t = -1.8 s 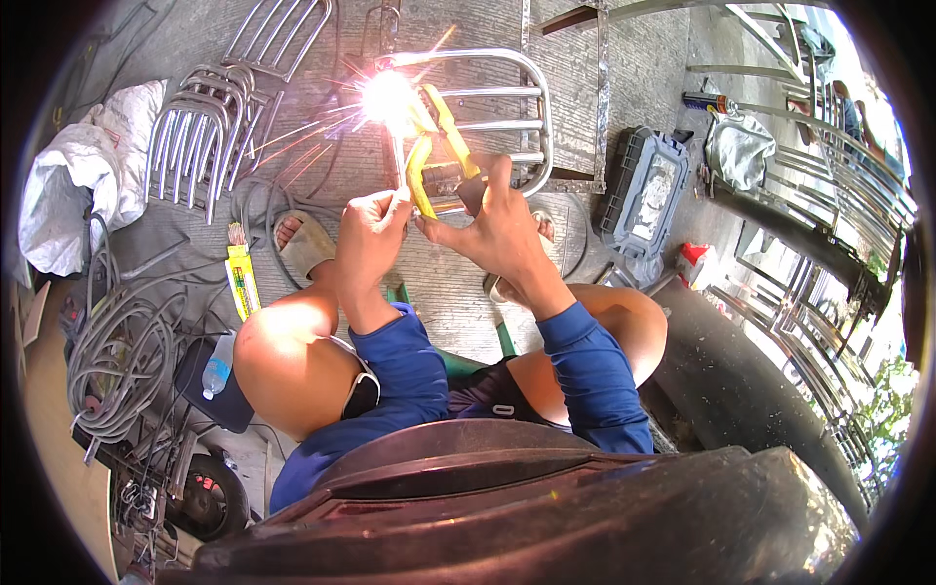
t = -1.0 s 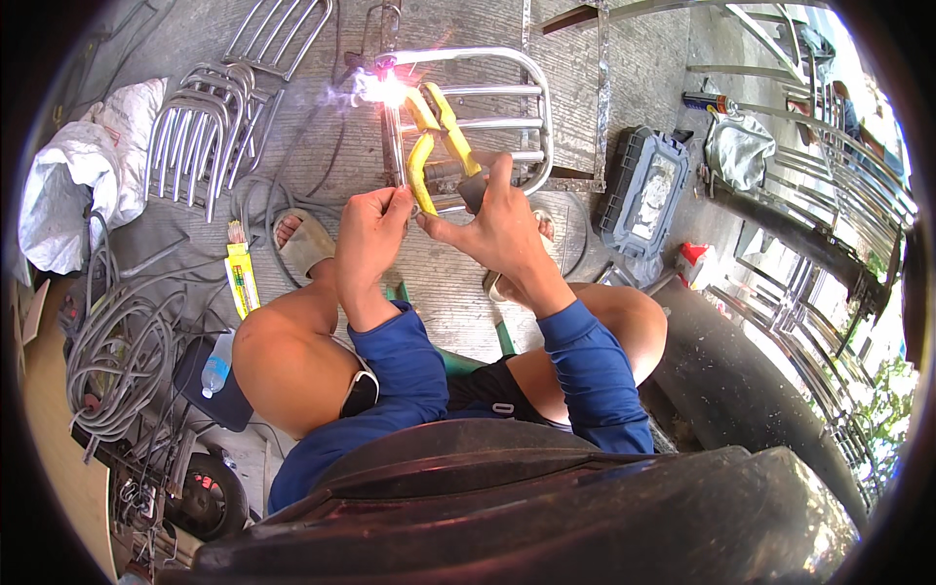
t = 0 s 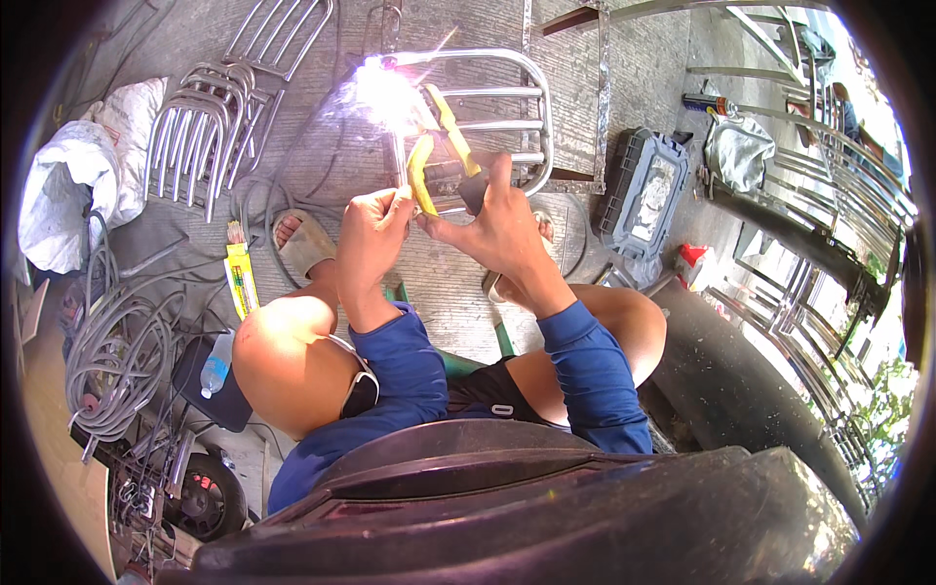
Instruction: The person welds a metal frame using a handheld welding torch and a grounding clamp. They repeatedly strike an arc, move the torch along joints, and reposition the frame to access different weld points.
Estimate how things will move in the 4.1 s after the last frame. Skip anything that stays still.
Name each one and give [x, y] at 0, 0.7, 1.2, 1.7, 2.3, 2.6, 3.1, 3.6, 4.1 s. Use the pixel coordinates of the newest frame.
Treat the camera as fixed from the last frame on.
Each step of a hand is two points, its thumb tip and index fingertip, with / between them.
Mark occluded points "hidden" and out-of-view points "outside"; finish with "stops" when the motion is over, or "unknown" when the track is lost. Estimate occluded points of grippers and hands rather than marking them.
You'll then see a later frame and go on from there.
yellow electrode holder: [448, 137] [448, 137] [446, 136] [446, 135] [445, 135] [444, 135] [444, 135] [444, 136] [510, 112]
short bent filler rod: hidden hidden hidden hidden hidden hidden hidden [368, 128] [338, 114]
left hand: [407, 189]/[403, 222] [405, 188]/[400, 216] [408, 186]/[408, 218] [407, 187]/[401, 220] [407, 190]/[401, 218] [407, 184]/[401, 218] [407, 185]/[401, 221] [384, 184]/[385, 216] [364, 160]/[383, 157]
right hand: [426, 220]/[480, 161] [423, 220]/[479, 164] [426, 219]/[481, 161] [425, 218]/[480, 160] [425, 218]/[477, 159] [424, 216]/[477, 160] [424, 215]/[477, 160] [420, 215]/[475, 159] [459, 191]/[536, 135]

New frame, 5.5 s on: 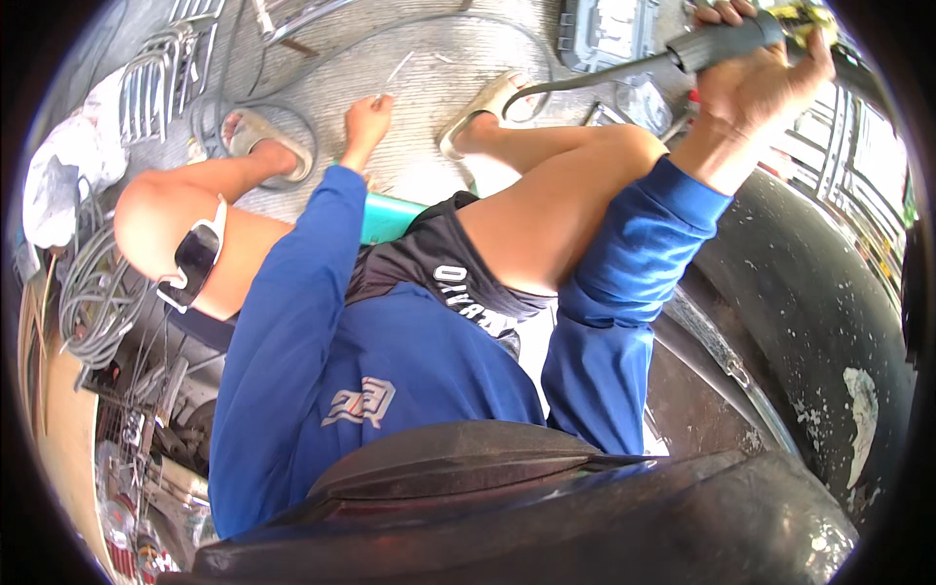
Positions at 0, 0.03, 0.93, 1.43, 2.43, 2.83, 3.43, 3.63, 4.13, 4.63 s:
yellow electrode holder: [790, 22] [792, 20] outside outside outside outside outside outside outside outside
short bent filler rod: [396, 70] [403, 65] [257, 108] [210, 132] [210, 75] [266, 25] [269, 48] [295, 22] hidden hidden
left hand: [394, 97]/[384, 112] [395, 92]/[384, 109] [215, 180]/[218, 184] [214, 132]/[208, 136] [213, 90]/[209, 90] [254, 42]/[252, 42] [260, 57]/[258, 59] [277, 31]/[275, 32] [247, 83]/[231, 82] [175, 81]/[171, 81]
right hand: [825, 39]/[782, 7] [821, 35]/[778, 2] outside outside outside outside unknown

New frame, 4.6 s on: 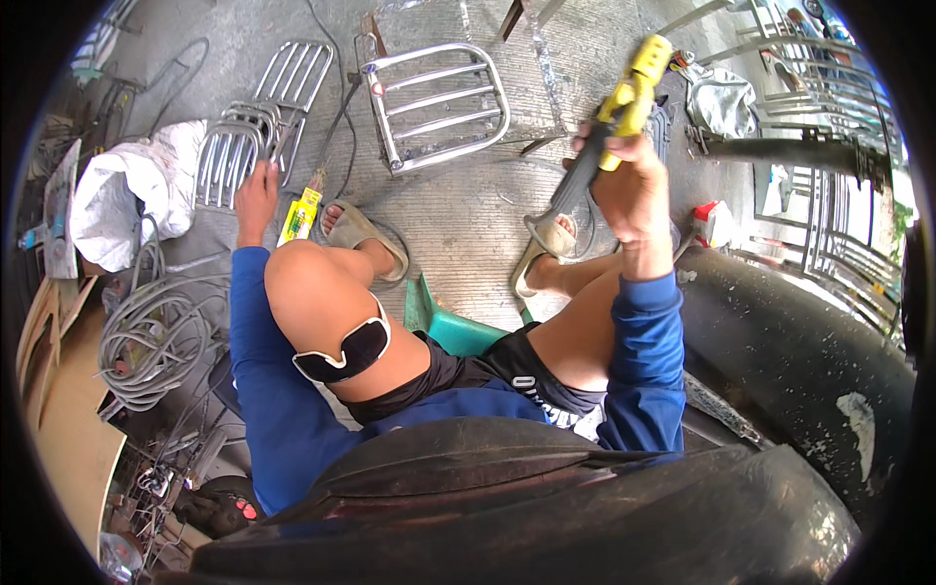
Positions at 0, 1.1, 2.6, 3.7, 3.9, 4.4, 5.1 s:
yellow electrode holder: [624, 105] [555, 130] [634, 124] [591, 78] [582, 85] [595, 92] [590, 97]
long straight welding electrode: [278, 148] [476, 62] [597, 54] hidden hidden hidden hidden
left hand: [277, 169]/[271, 167] [375, 58]/[447, 37] [359, 158]/[367, 154] [375, 166]/[372, 166] [384, 168]/[381, 163] stops
right hand: [616, 134]/[599, 110] [545, 172]/[541, 157] [590, 174]/[646, 139] [551, 117]/[615, 69] [550, 126]/[607, 72] [558, 133]/[620, 82] [558, 136]/[614, 88]

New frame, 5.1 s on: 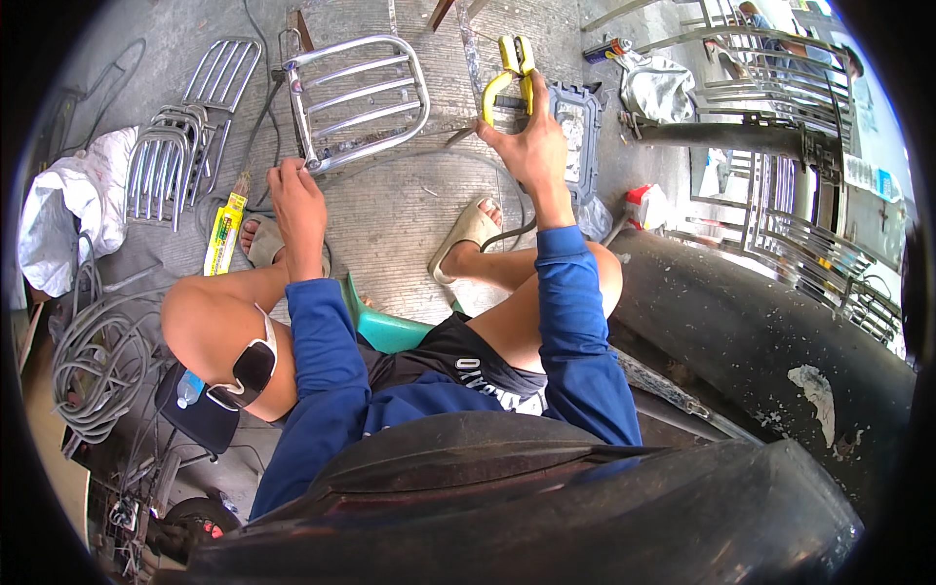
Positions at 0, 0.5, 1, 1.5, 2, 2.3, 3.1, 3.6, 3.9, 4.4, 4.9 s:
yellow electrode holder: [513, 85] [537, 84] [512, 85] [484, 90] [536, 74] [503, 80] [505, 86] [500, 104] [444, 178] [414, 186] [406, 186]
long straight welding electrode: hidden hidden hidden hidden hidden hidden [477, 34] [448, 34] [368, 95] [342, 120] [337, 121]
right hand: [478, 126]/[540, 75] [499, 114]/[562, 77] [481, 122]/[542, 74] [469, 135]/[512, 74] [491, 112]/[564, 71] [473, 124]/[537, 66] [474, 131]/[536, 70] [458, 163]/[520, 95] [415, 247]/[468, 160] [398, 258]/[434, 175] [392, 256]/[424, 177]

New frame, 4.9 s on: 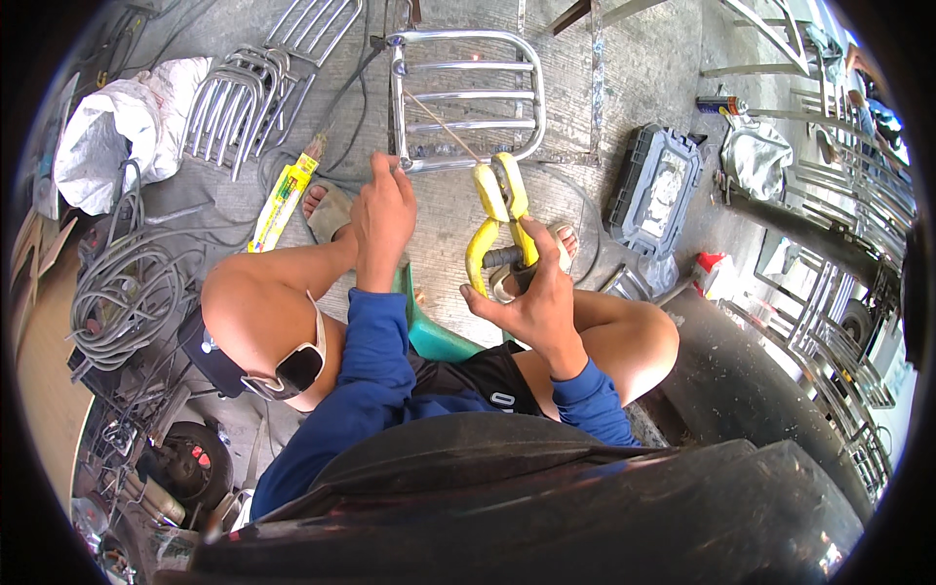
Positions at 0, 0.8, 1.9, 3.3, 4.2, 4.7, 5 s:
yellow electrode holder: [505, 224] [498, 222] [498, 218] [494, 214] [491, 212] [490, 211] [499, 210]

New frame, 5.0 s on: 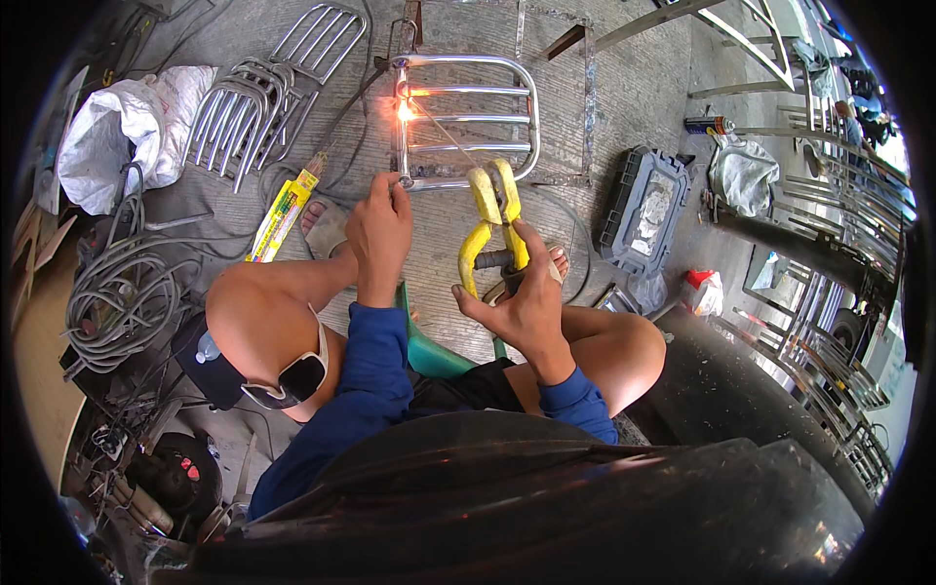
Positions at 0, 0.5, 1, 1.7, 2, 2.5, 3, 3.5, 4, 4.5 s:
long straight welding electrode: [443, 133] [436, 145] [438, 148] [435, 146] [435, 145] [434, 146] [434, 146] [435, 146] [441, 157] [441, 158]

